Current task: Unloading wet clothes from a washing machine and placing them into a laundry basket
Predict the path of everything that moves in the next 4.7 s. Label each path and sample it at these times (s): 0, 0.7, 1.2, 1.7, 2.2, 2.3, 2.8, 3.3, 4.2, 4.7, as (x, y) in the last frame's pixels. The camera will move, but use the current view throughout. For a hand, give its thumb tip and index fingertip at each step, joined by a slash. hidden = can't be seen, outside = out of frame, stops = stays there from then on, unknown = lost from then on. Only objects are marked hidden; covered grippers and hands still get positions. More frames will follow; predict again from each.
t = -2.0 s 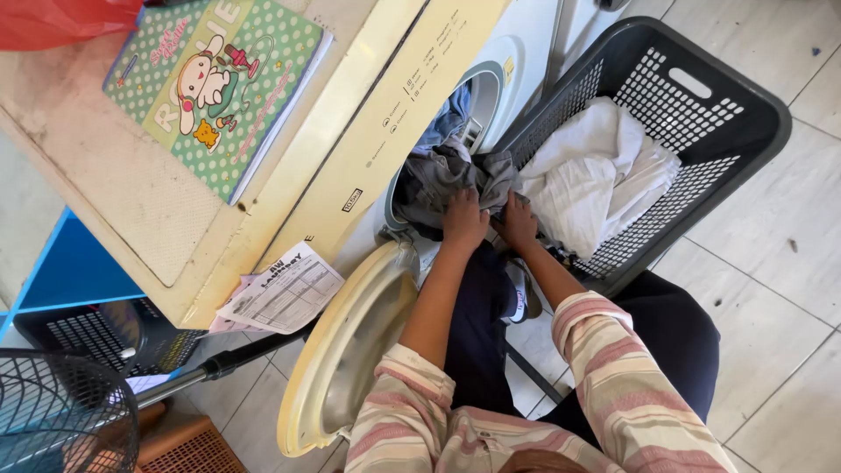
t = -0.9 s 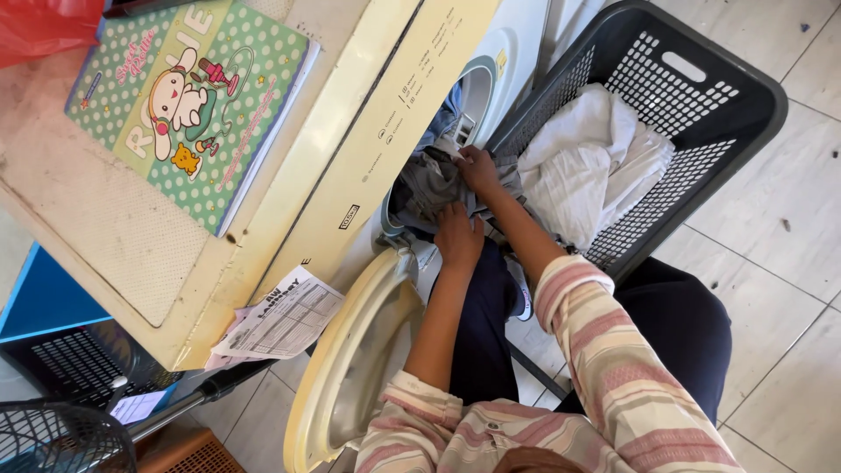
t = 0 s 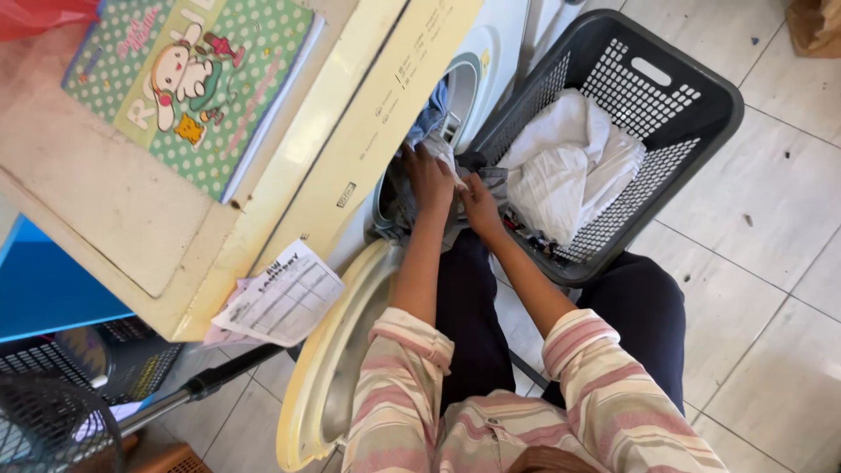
dark gray garment: (453, 204) (398, 177) (436, 187) (397, 198) stops
light blue jeans: (428, 116) (434, 103) (437, 120) (431, 152) (445, 139) (449, 147) (423, 145) (462, 167) (458, 152) (423, 145)
black shorts with striped trim: hidden hidden hidden hidden hidden hidden hidden (403, 119) (455, 175) (451, 209)
left hand: (438, 162)/(422, 148) (441, 173)/(425, 169) (413, 144)/(389, 133) (423, 157)/(422, 168) (501, 179)/(492, 178) (502, 193)/(488, 184) (476, 209)/(464, 203) (429, 121)/(389, 120) (478, 232)/(483, 220) (465, 269)/(469, 261)
right hand: (460, 184)/(459, 186) (408, 126)/(416, 97) (461, 132)/(460, 127) (462, 211)/(459, 197) (552, 171)/(540, 151) (529, 152)/(525, 134) (445, 169)/(444, 158) (482, 208)/(477, 190) (492, 200)/(502, 146) (418, 147)/(425, 105)

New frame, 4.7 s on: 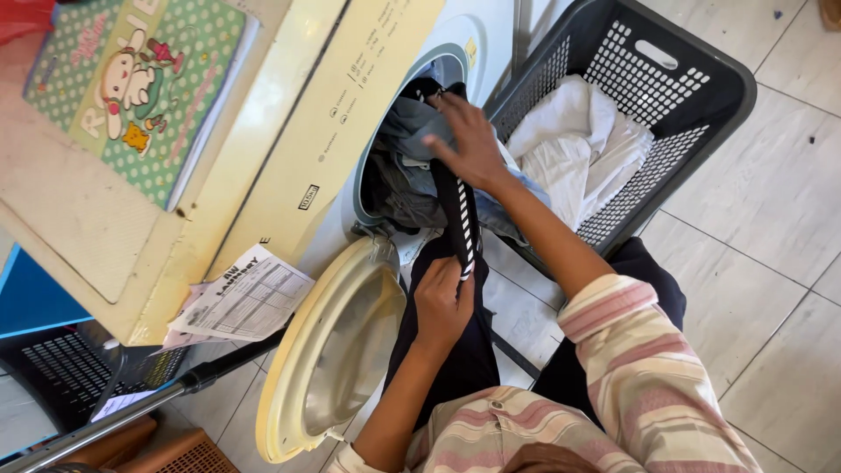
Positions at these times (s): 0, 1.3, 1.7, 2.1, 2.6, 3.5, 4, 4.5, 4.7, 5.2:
light blue jeans: (427, 138) (443, 185) (443, 178) (450, 175) (464, 167) (487, 173) (596, 151) (652, 189) (708, 218) (752, 249)
black shorts with striped trim: (456, 204) (500, 138) (499, 151) (601, 102) (620, 133) (576, 153) stops
left hand: (470, 265)/(474, 257) (392, 183)/(428, 166) (442, 179)/(449, 174) (433, 207)/(447, 198) (469, 204)/(437, 194) (478, 217)/(479, 200) (515, 183)/(531, 188) (599, 106)/(576, 101) (668, 115)/(639, 92) (745, 168)/(745, 159)
right hand: (423, 140)/(430, 97) (501, 243)/(499, 224) (500, 179)/(510, 168) (690, 87)/(688, 60) (679, 123)/(678, 116) (562, 184)/(565, 169) (688, 185)/(700, 167) (738, 297)/(795, 279) (775, 334)/outside outside

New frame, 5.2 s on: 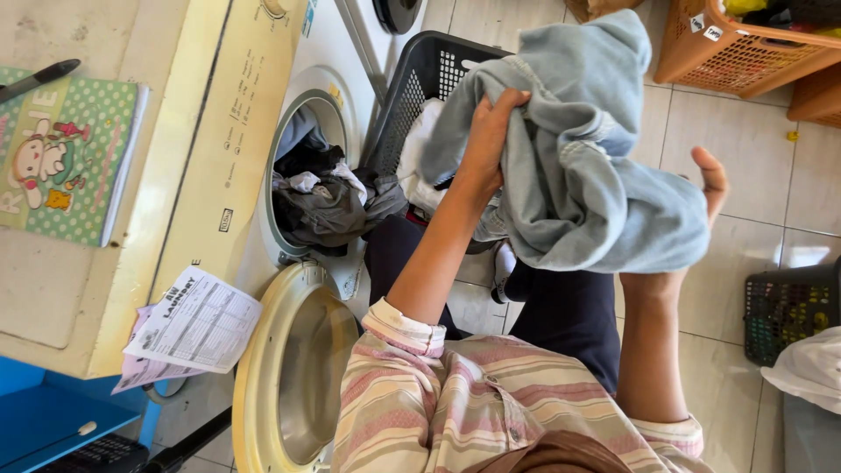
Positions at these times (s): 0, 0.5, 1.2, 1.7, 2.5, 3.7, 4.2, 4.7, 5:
light blue jeans: (578, 158) (233, 96) (297, 106) (336, 120) (312, 237) stops
black shorts with striped trim: (444, 144) (444, 144) (444, 144) (444, 144) (458, 198) (484, 200) (466, 267) (457, 199) (465, 219)
left hand: (521, 94)/(528, 92) (373, 159)/(351, 132) (364, 192)/(316, 168) (346, 176)/(320, 163) (431, 197)/(428, 183) (446, 205)/(446, 189) (415, 205)/(421, 192) (412, 141)/(406, 115) (425, 160)/(427, 142)
right hand: (642, 187)/(696, 151) (427, 161)/(440, 109) (321, 190)/(313, 150) (382, 168)/(377, 157) (457, 239)/(453, 232) (544, 121)/(556, 111) (550, 197)/(527, 175) (503, 212)/(497, 199) (504, 167)/(496, 158)

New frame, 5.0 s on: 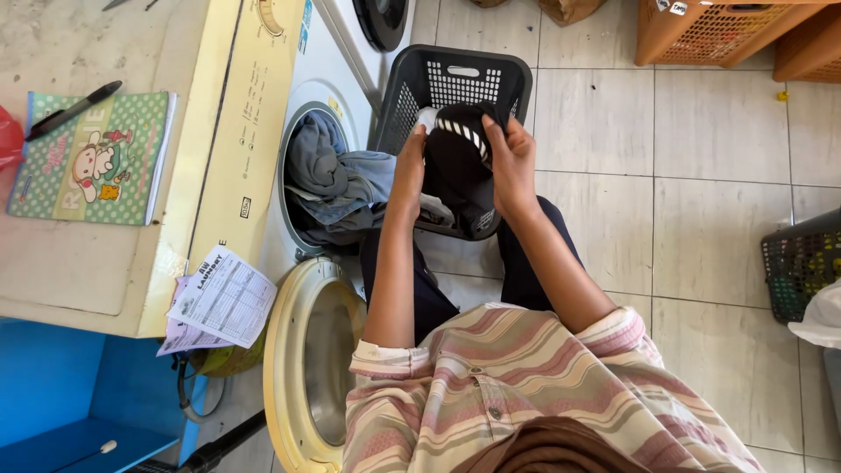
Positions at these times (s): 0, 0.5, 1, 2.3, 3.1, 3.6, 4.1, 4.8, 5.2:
black shorts with striped trim: (460, 164) (457, 139) (451, 166) (457, 165) (456, 160) (473, 153) (469, 170) (490, 159) (485, 178)
left hand: (420, 130)/(421, 122) (443, 150)/(427, 127) (402, 112)/(417, 124) (410, 124)/(423, 121) (465, 154)/(421, 136) (437, 148)/(444, 141) (431, 117)/(441, 123) (453, 148)/(471, 151) (447, 142)/(463, 146)
right hand: (488, 121)/(480, 115) (480, 101)/(471, 117) (459, 145)/(462, 99) (470, 104)/(475, 76) (457, 122)/(447, 131) (488, 101)/(501, 53) (508, 123)/(498, 137) (516, 106)/(498, 108) (540, 142)/(531, 129)

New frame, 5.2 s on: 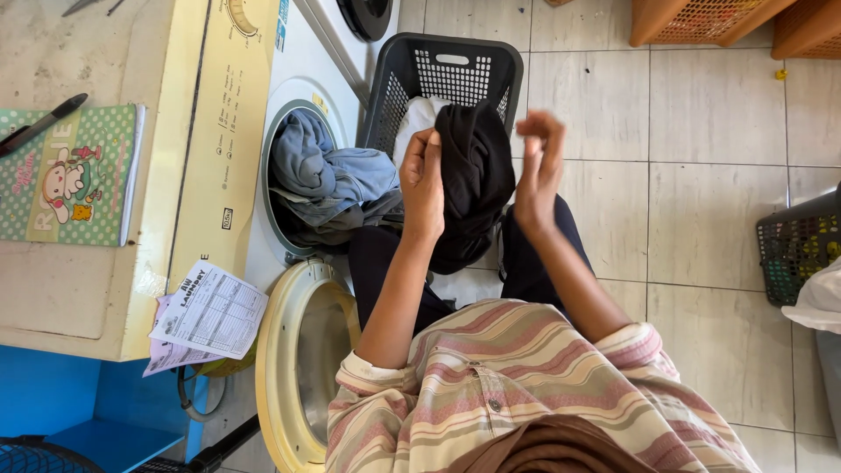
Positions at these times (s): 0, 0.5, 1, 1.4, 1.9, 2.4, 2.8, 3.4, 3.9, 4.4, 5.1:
black shorts with striped trim: (473, 177) (451, 153) (455, 151) (453, 155) (434, 151) (451, 142) (444, 131) (434, 130) (463, 115) (485, 101) (432, 149)
left hand: (434, 136)/(451, 139) (398, 124)/(415, 123) (439, 156)/(430, 139) (399, 133)/(413, 133) (381, 119)/(390, 124) (428, 127)/(430, 114) (417, 102)/(420, 107) (345, 82)/(356, 86) (384, 141)/(377, 117) (397, 124)/(402, 115) (378, 125)/(366, 97)
right hand: (531, 133)/(522, 119) (489, 142)/(479, 159) (469, 88)/(456, 103) (478, 69)/(484, 49) (458, 109)/(449, 126) (433, 66)/(426, 88) (433, 113)/(455, 42) (482, 119)/(484, 102) (519, 43)/(503, 48) (582, 20)/(547, 14) (533, 98)/(530, 94)

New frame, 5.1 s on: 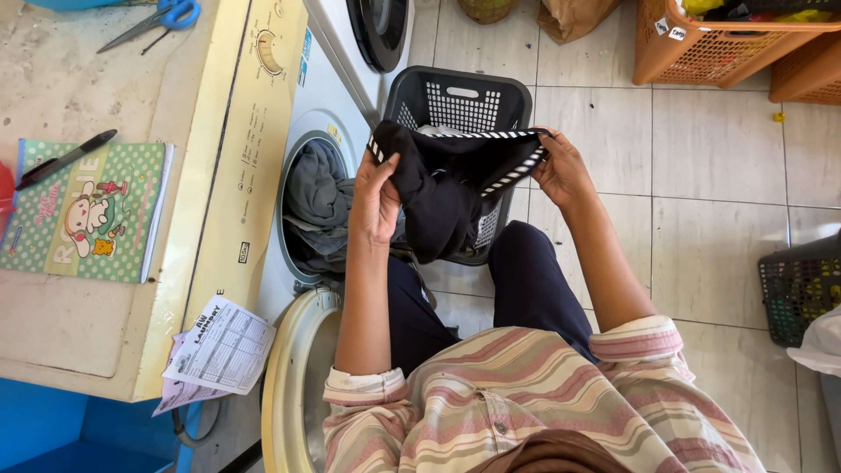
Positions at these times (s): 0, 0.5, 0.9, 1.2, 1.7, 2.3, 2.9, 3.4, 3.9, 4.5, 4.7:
black shorts with striped trim: (444, 181) (487, 176) (492, 179) (492, 170) (490, 153) (466, 189) (459, 166) (482, 175) (473, 174) (459, 180) (457, 186)
left hand: (392, 159)/(381, 131) (373, 197)/(381, 156) (408, 191)/(412, 175) (477, 194)/(470, 178) (472, 189)/(469, 184) (442, 141)/(450, 132) (479, 183)/(431, 156) (421, 204)/(421, 201) (385, 143)/(373, 129) (429, 136)/(413, 114) (443, 148)/(431, 123)
right hand: (544, 135)/(542, 131) (580, 100)/(592, 88) (542, 107)/(554, 86) (506, 102)/(516, 78) (514, 97)/(522, 72) (496, 191)/(487, 145) (478, 136)/(463, 114) (529, 96)/(518, 77) (528, 138)/(525, 130) (486, 171)/(482, 134) (451, 166)/(456, 126)

